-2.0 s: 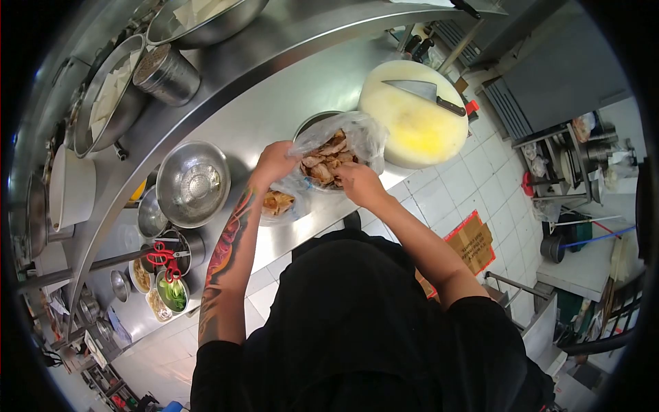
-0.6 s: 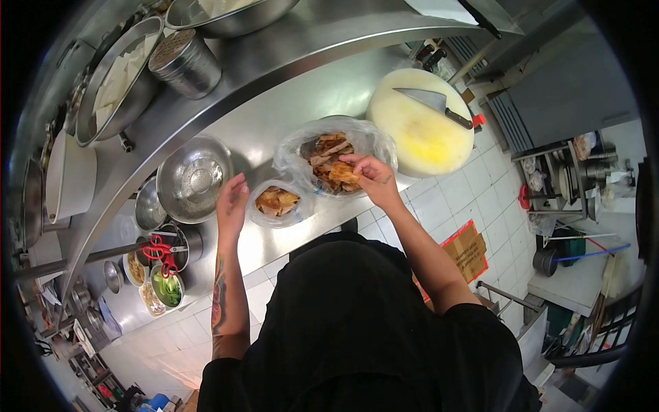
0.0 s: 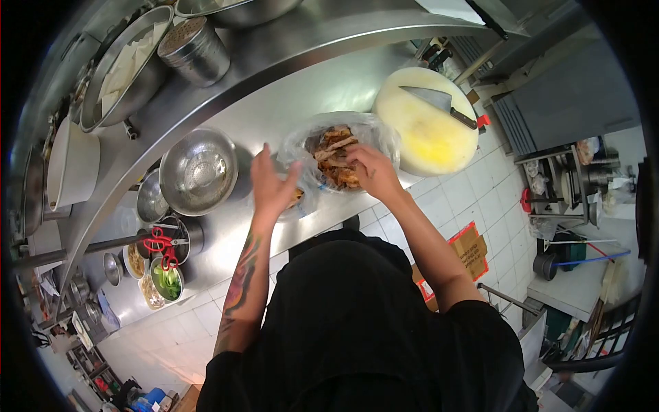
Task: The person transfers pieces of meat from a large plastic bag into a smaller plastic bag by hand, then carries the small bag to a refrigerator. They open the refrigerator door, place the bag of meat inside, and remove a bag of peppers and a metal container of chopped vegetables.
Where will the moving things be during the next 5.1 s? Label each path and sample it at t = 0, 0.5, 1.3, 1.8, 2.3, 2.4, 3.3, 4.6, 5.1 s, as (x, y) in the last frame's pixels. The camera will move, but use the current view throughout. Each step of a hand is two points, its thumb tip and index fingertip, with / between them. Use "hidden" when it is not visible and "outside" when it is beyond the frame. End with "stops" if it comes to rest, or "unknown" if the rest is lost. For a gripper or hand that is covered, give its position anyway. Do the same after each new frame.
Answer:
left hand: (296, 161)/(269, 142) (296, 173)/(292, 170) (314, 156)/(310, 151) (300, 160)/(290, 150) (305, 123)/(305, 127) (306, 112)/(308, 119) (293, 134)/(288, 131) (292, 152)/(270, 123) (253, 211)/(226, 198)
right hand: (361, 163)/(352, 158) (347, 171)/(336, 165) (374, 126)/(392, 97) (387, 134)/(386, 127) (377, 129)/(368, 131) (373, 130)/(365, 133) (389, 143)/(388, 132) (344, 162)/(339, 150) (346, 157)/(339, 152)

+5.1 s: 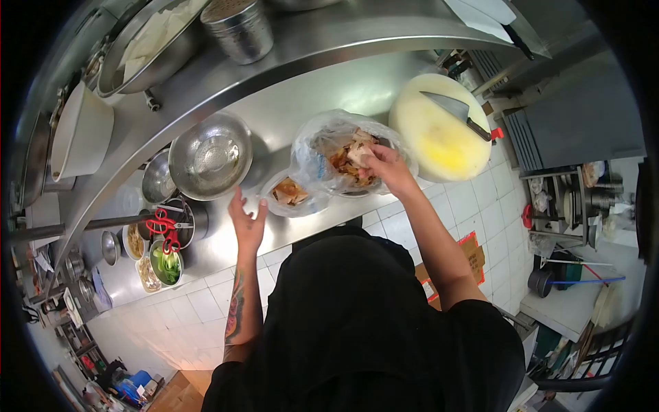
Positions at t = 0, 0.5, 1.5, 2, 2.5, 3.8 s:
small clear plastic bag of meat: (291, 193) (273, 193) (284, 197) (293, 200) stops
pale meat chunk: (359, 153) (274, 190) hidden hidden hidden hidden
left hand: (264, 200)/(237, 185) (261, 198)/(259, 187) (318, 163)/(315, 153) (298, 170)/(307, 154) (265, 196)/(239, 185) (279, 195)/(270, 175)
right hand: (365, 155)/(358, 150) (284, 197)/(273, 188) (336, 159)/(329, 144) (342, 156)/(337, 143) (328, 161)/(324, 147) (364, 130)/(361, 121)

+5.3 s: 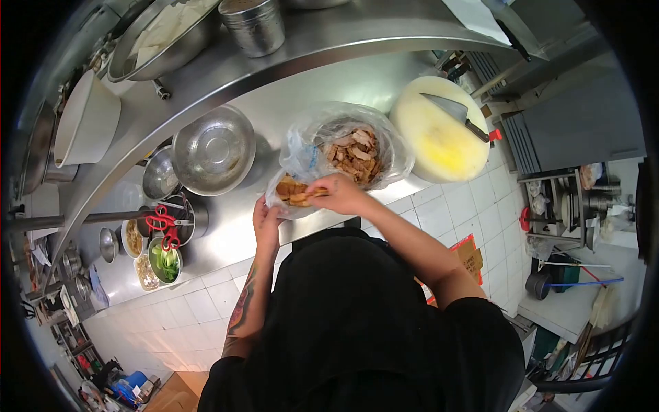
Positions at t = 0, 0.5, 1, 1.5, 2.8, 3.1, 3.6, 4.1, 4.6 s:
large clear plastic bag of meat: (348, 148) (348, 148) (360, 146) (337, 136) (241, 180) (257, 180) (357, 138) (316, 141) (340, 127)
small clear plastic bag of meat: (291, 194) (290, 190) (311, 197) stops
small meat scrap: hidden hidden hidden hidden hidden (392, 139) (404, 163) hidden hidden
left hand: (279, 204)/(273, 189) (277, 202)/(267, 188) (346, 154)/(334, 118) (331, 108)/(332, 88) (204, 192)/(201, 162) (243, 173)/(243, 142) (343, 127)/(343, 107) (306, 118)/(302, 95) (335, 111)/(330, 87)
right hand: (312, 203)/(308, 195) (378, 149)/(381, 135) (380, 139)/(376, 138) (405, 125)/(403, 114) (354, 146)/(356, 129) (391, 134)/(390, 126) (406, 148)/(404, 145) (358, 148)/(359, 145) (385, 151)/(380, 138)

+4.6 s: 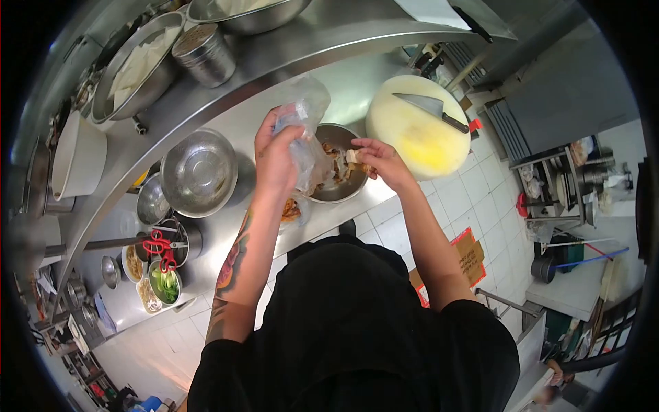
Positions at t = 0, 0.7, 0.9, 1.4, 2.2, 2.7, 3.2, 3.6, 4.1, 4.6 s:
large clear plastic bag of meat: (307, 139) (330, 149) stops
small clear plastic bag of meat: (292, 210) (292, 210) (263, 210) (257, 215) (240, 238) (257, 230) (241, 218) (250, 217) (263, 225) (271, 216)
small pale meat piece: (352, 157) (283, 211) hidden hidden hidden hidden hidden hidden hidden hidden
left hand: (299, 124)/(293, 102) (255, 201)/(239, 182) (267, 218)/(258, 208) (247, 217)/(246, 204) (233, 235)/(232, 217) (259, 232)/(261, 225) (285, 233)/(267, 203) (291, 215)/(279, 197) (290, 209)/(283, 205) (299, 217)/(280, 200)
right hand: (360, 156)/(354, 143) (285, 207)/(276, 199) (278, 193)/(272, 182) (291, 202)/(293, 203) (291, 213)/(301, 214) (258, 230)/(250, 206) (251, 214)/(252, 206) (254, 212)/(254, 206) (277, 241)/(274, 198) (271, 228)/(269, 196)

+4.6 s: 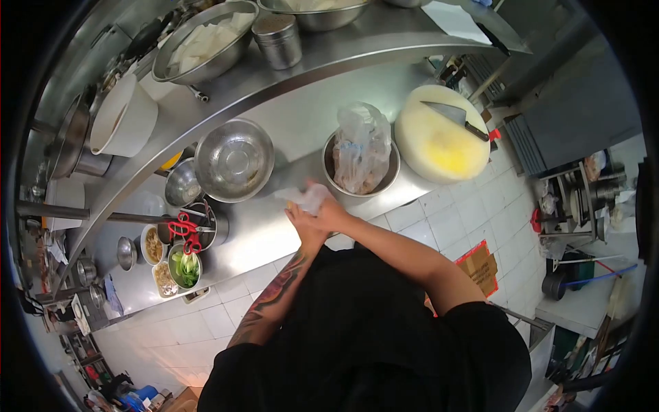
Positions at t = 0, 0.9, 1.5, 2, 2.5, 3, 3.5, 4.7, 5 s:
small clear plastic bag of meat: (310, 200) (321, 209) (317, 205) (315, 208) (315, 218) (313, 217) (307, 225) (311, 237) (305, 219)
left hand: (329, 211)/(313, 192) (314, 211)/(315, 197) (313, 208)/(309, 195) (319, 209)/(314, 191) (319, 210)/(317, 185) (324, 207)/(323, 183) (306, 213)/(311, 207) (313, 253)/(316, 233) (316, 241)/(321, 221)
right hand: (301, 218)/(302, 186) (318, 220)/(319, 201) (315, 220)/(322, 208) (320, 175)/(310, 179) (321, 206)/(316, 192) (310, 213)/(312, 222) (343, 208)/(344, 212) (312, 219)/(311, 224) (320, 215)/(324, 209)

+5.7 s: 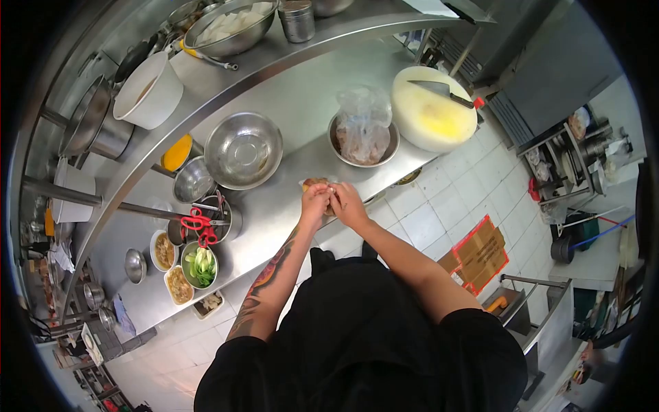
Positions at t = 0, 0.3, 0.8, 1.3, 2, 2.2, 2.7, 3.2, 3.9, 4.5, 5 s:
large clear plastic bag of meat: (364, 126) (364, 126) (364, 126) (364, 126) (364, 126) (364, 126) (372, 129) (473, 25) outside outside hidden
small clear plastic bag of meat: (319, 192) (318, 195) (319, 205) (312, 198) (420, 176) (441, 185) (485, 150) (531, 146) (532, 96) (517, 49) (491, 4)
steel bowl with chopped meat: (364, 138) (364, 138) (364, 138) (364, 138) (364, 138) (364, 138) (373, 138) (476, 78) outside outside hidden
left hand: (330, 187)/(329, 185) (326, 187)/(323, 186) (318, 188)/(317, 186) (296, 205)/(286, 196) (415, 170)/(406, 151) (416, 172)/(398, 157) (352, 158)/(349, 162) (457, 53)/(446, 66) outside (520, 43)/(511, 31) (492, 1)/outside
right hand: (333, 193)/(331, 185) (325, 194)/(328, 187) (314, 196)/(316, 175) (321, 183)/(321, 181) (427, 174)/(431, 152) (452, 168)/(433, 165) (495, 140)/(471, 129) (537, 137)/(524, 132) (535, 88)/(523, 86) (519, 43)/(510, 41) (493, 2)/outside

